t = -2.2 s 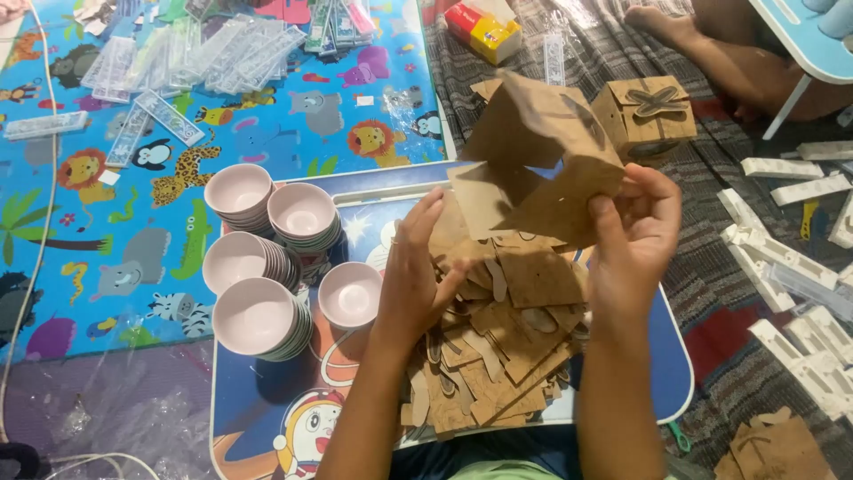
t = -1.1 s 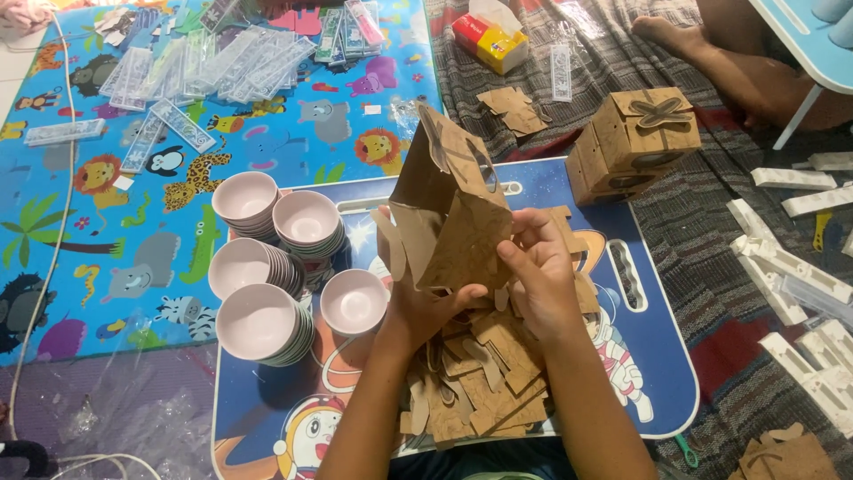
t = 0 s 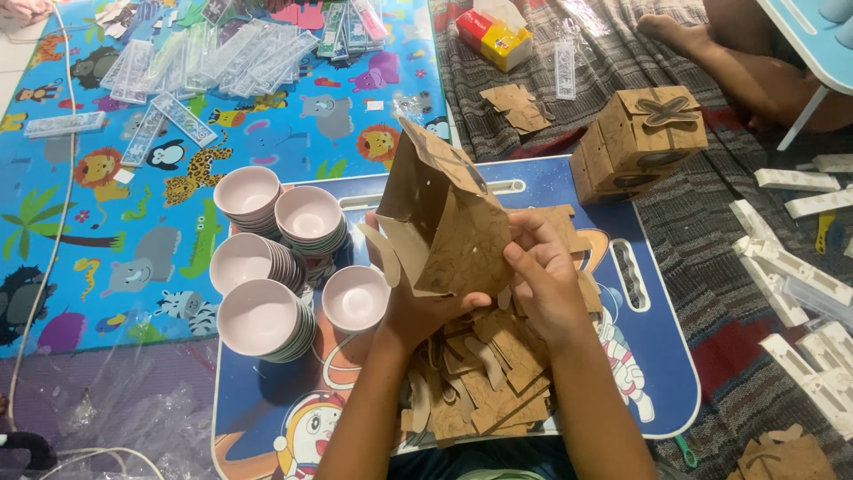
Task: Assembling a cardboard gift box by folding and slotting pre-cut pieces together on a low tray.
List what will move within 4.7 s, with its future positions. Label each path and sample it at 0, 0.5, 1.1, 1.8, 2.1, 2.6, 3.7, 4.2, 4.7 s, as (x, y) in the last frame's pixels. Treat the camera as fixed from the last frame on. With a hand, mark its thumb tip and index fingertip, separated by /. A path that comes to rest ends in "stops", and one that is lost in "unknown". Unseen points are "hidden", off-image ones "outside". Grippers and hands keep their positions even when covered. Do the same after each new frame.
partly folded brown cardboard gift box: (443, 216) (446, 207) (481, 215) (426, 179) (462, 203) (500, 208) (505, 229) (504, 220) (503, 211)
left hand: (478, 299)/(428, 221) (483, 268)/(363, 207) (435, 239)/(426, 228) (364, 224)/(369, 201) (427, 242)/(409, 203) (480, 263)/(487, 249) (484, 279)/(407, 194) (483, 269)/(387, 194) (473, 265)/(399, 199)
right hand: (508, 246)/(509, 219) (517, 238)/(525, 218) (525, 244)/(528, 250) (487, 256)/(540, 180) (479, 270)/(495, 213) (540, 234)/(567, 200) (529, 251)/(548, 222) (546, 238)/(567, 208) (542, 239)/(568, 208)

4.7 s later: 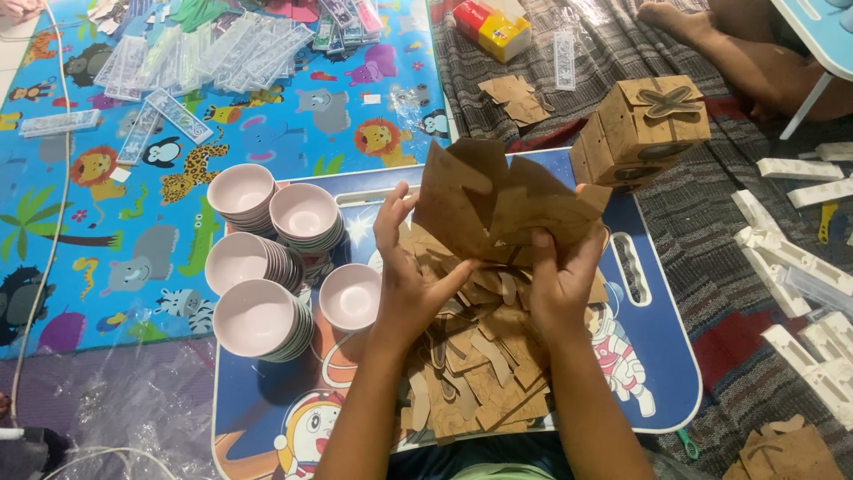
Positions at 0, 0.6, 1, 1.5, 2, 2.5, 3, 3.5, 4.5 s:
partly folded brown cardboard gift box: (504, 207) (481, 217) (488, 226) (488, 227) (479, 219) (472, 221) (496, 217) (455, 213) (473, 218)
left hand: (474, 261)/(396, 195) (487, 273)/(403, 201) (473, 260)/(418, 211) (487, 270)/(427, 224) (486, 271)/(424, 226) (476, 270)/(395, 211) (484, 282)/(397, 196) (472, 254)/(445, 209) (465, 248)/(443, 212)
right hand: (544, 234)/(569, 203) (518, 252)/(539, 204) (543, 250)/(525, 231) (543, 239)/(537, 242) (513, 245)/(533, 208) (500, 277)/(538, 184) (498, 279)/(544, 193) (497, 250)/(524, 188) (466, 262)/(488, 227)

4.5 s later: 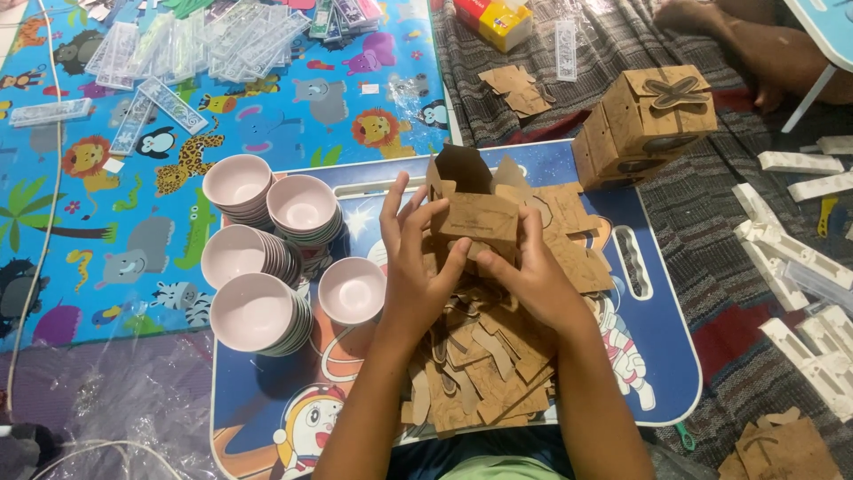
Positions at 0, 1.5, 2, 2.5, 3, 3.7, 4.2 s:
partly folded brown cardboard gift box: (476, 211) (463, 215) (472, 221) (449, 206) (469, 226) (465, 229) (478, 229)
left hand: (467, 241)/(446, 204) (441, 228)/(415, 186) (443, 249)/(435, 249) (441, 250)/(429, 254) (431, 267)/(424, 270) (440, 263)/(391, 216) (456, 286)/(438, 230)
right hand: (469, 256)/(491, 220) (465, 273)/(488, 235) (473, 277)/(540, 194) (472, 285)/(531, 183) (460, 290)/(524, 187) (466, 304)/(517, 213) (464, 290)/(564, 203)

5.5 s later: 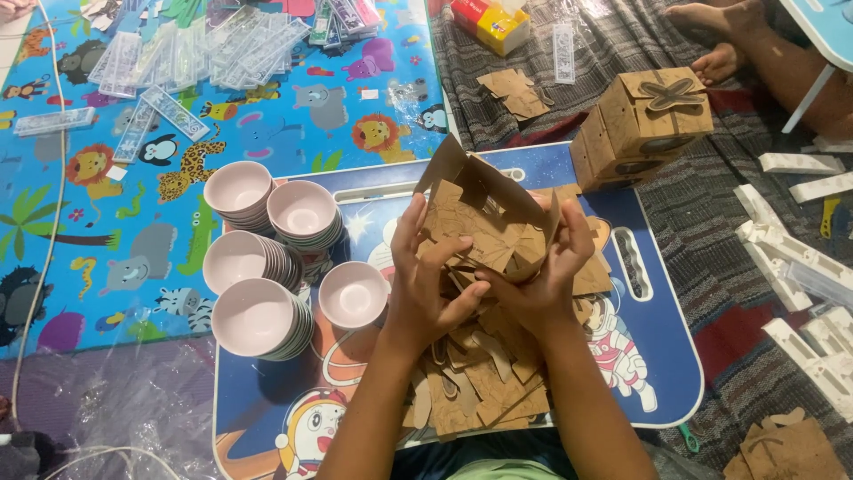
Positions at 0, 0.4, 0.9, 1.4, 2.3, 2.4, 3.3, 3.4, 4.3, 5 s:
partly folded brown cardboard gift box: (486, 216) (485, 219) (484, 222) (485, 225) (499, 221) (496, 221) (507, 224) (504, 224) (478, 221) (467, 223)
left hand: (490, 284)/(466, 241) (492, 284)/(465, 242) (492, 287)/(465, 253) (492, 291)/(465, 251) (497, 288)/(475, 240) (501, 288)/(475, 240) (497, 290)/(474, 237) (494, 285)/(471, 237) (475, 273)/(441, 216) (472, 263)/(442, 208)
right hand: (477, 270)/(578, 207) (471, 271)/(571, 204) (473, 280)/(565, 209) (472, 278)/(563, 212) (489, 275)/(580, 203) (485, 276)/(576, 202) (485, 264)/(610, 217) (477, 269)/(604, 220) (457, 283)/(565, 220) (453, 286)/(516, 217)

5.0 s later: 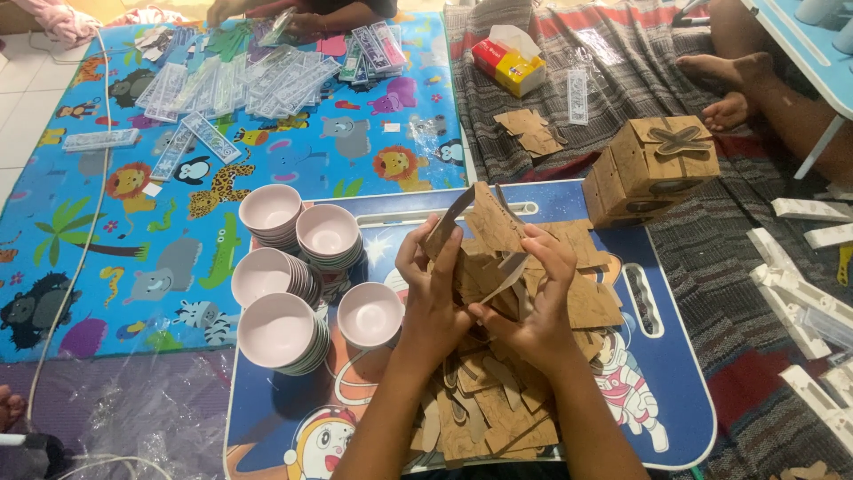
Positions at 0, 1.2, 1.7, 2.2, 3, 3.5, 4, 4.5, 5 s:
left hand: (485, 285)/(460, 230) (487, 280)/(449, 233) (478, 285)/(455, 228) (489, 287)/(451, 234) (486, 286)/(455, 236) (484, 285)/(452, 233) (487, 283)/(450, 234) (483, 280)/(442, 234) (477, 283)/(454, 237)

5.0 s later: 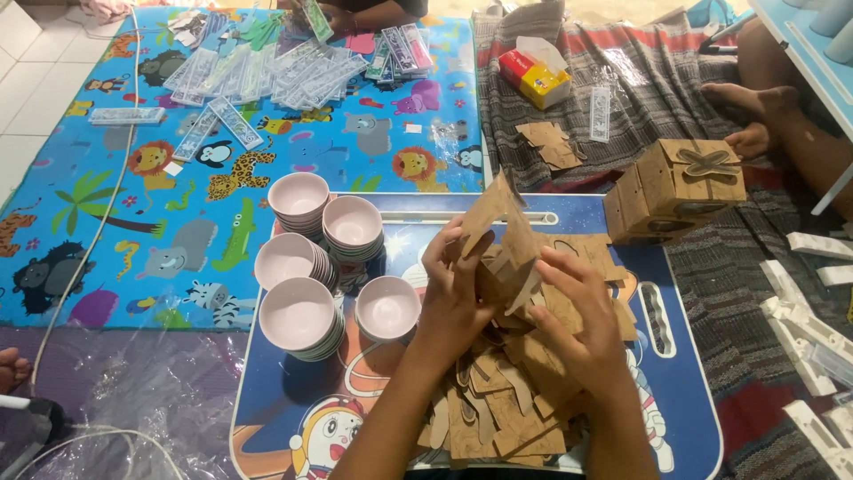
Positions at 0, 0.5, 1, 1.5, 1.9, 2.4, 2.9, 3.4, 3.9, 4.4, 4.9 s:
partly folded brown cardboard gift box: (501, 243) (503, 245) (491, 250) (505, 252) (504, 251) (505, 252) (503, 250) (503, 248) (513, 249) stops
left hand: (501, 287)/(486, 239) (502, 285)/(490, 237) (499, 283)/(477, 234) (485, 286)/(486, 235) (495, 281)/(485, 233) (501, 283)/(489, 244) (495, 280)/(484, 245) (514, 287)/(487, 243) (508, 292)/(497, 242) (523, 288)/(523, 252) (524, 287)/(519, 255)
right hand: (534, 311)/(536, 265) (607, 271)/(639, 216) (498, 244)/(480, 155) (369, 359)/(286, 329) (541, 315)/(547, 262) (527, 304)/(531, 291) (521, 303)/(523, 285) (509, 297)/(529, 286) (525, 278)/(546, 278) (534, 273)/(551, 277) (536, 269)/(553, 280)

